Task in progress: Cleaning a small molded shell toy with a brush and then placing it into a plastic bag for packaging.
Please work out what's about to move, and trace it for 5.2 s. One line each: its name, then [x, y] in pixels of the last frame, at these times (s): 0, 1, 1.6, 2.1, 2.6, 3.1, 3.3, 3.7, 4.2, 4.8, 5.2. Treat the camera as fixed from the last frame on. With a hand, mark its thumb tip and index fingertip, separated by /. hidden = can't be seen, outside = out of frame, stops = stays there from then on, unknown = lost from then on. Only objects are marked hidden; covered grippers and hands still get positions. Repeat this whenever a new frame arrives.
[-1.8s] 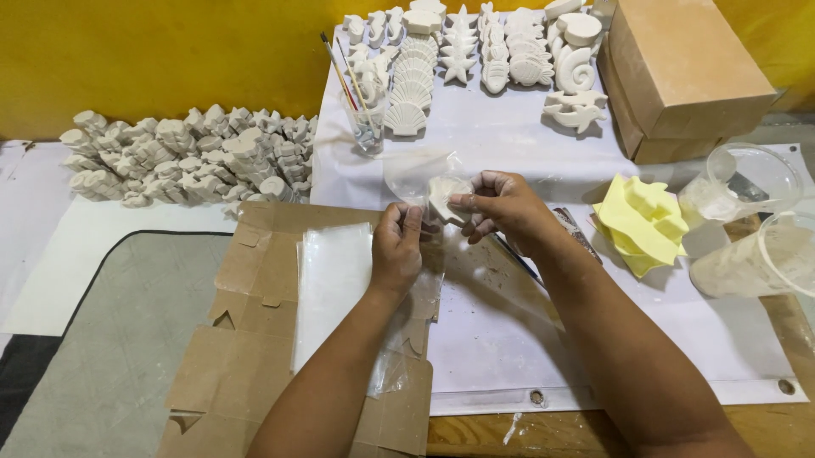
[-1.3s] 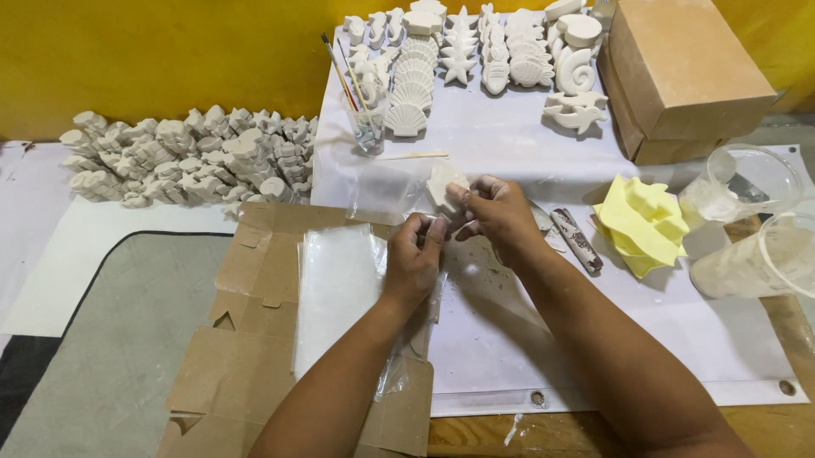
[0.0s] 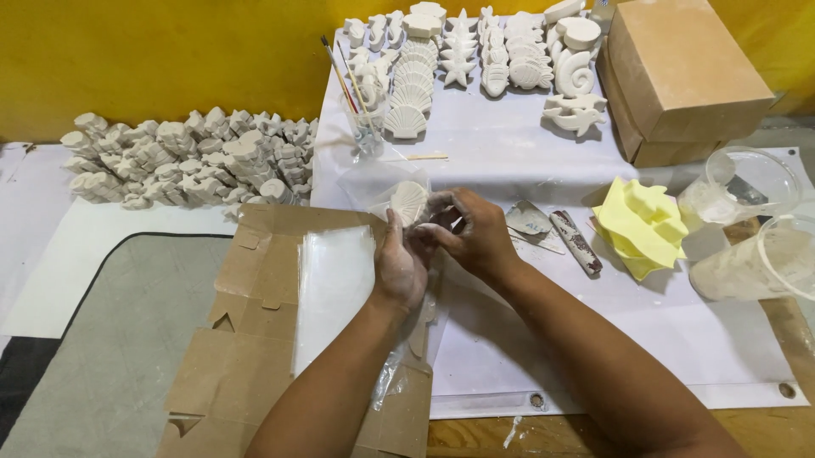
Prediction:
white molded scallop shell: [409, 202] [428, 203] [433, 197] [435, 204] [453, 186] [436, 219] [427, 213] [442, 209] [465, 211] [457, 206] [435, 207]
clear plastic bag: [388, 193] [418, 184] [427, 188] [408, 193] [418, 188] [422, 213] [424, 206] [431, 207] [451, 202] [445, 205] [435, 209]
left hand: [380, 201]/[435, 202] [419, 206]/[426, 199] [413, 207]/[421, 242] [456, 229]/[449, 260] [345, 202]/[395, 213] [432, 221]/[425, 212] [428, 216]/[422, 204] [422, 215]/[425, 197] [399, 217]/[448, 206] [446, 228]/[448, 214] [458, 239]/[458, 226]
right hand: [423, 223]/[429, 201] [425, 229]/[431, 183] [428, 224]/[436, 181] [432, 220]/[439, 190] [452, 224]/[457, 177] [478, 212]/[471, 153] [468, 179]/[472, 165] [461, 184]/[473, 192] [487, 157]/[490, 173] [463, 196]/[474, 203] [450, 197]/[466, 201]

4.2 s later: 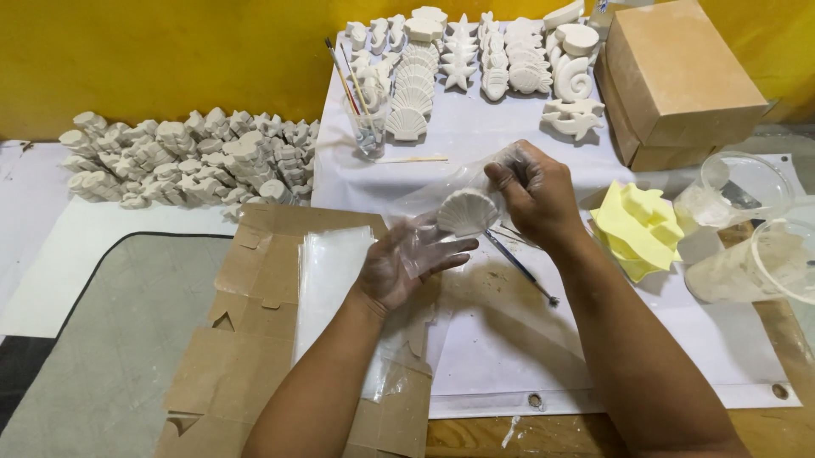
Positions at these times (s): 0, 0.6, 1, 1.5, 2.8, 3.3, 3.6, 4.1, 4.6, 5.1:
white molded scallop shell: [466, 212] [458, 208] [436, 209] [436, 213] [436, 220] [454, 208] [447, 202] [437, 195] [429, 202] [412, 198]
clear plastic bag: [452, 204] [446, 207] [436, 210] [445, 210] [466, 204] [468, 199] [465, 197] [455, 198] [438, 206] [427, 212]
left hand: [401, 217]/[450, 207] [447, 229]/[449, 216] [460, 240]/[459, 228] [426, 216]/[433, 213] [452, 237]/[439, 218] [444, 227]/[458, 233] [446, 221]/[466, 230] [417, 210]/[438, 215] [399, 205]/[432, 209] [428, 214]/[422, 210]
right hand: [488, 160]/[491, 175] [464, 198]/[475, 205] [451, 199]/[467, 202] [470, 216]/[481, 217] [434, 225]/[445, 216] [458, 201]/[469, 207] [456, 193]/[467, 205] [444, 219]/[461, 221] [437, 233]/[451, 235] [443, 237]/[448, 238]

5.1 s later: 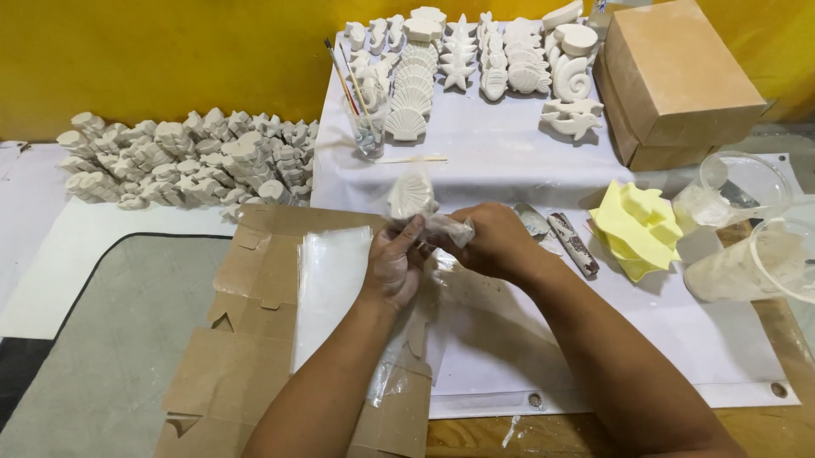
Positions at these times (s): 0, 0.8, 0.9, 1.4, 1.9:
white molded scallop shell: [411, 198] [410, 215] [421, 219] [429, 232] [433, 199]
clear plastic bag: [427, 212] [445, 181] [449, 181] [430, 181] [456, 154]
left hand: [428, 215]/[422, 211] [432, 213]/[424, 206] [441, 210]/[431, 207] [415, 206]/[416, 205] [450, 226]/[456, 229]
right hand: [442, 238]/[448, 239] [419, 202]/[431, 209] [439, 198]/[446, 206] [437, 227]/[449, 216] [447, 193]/[454, 203]

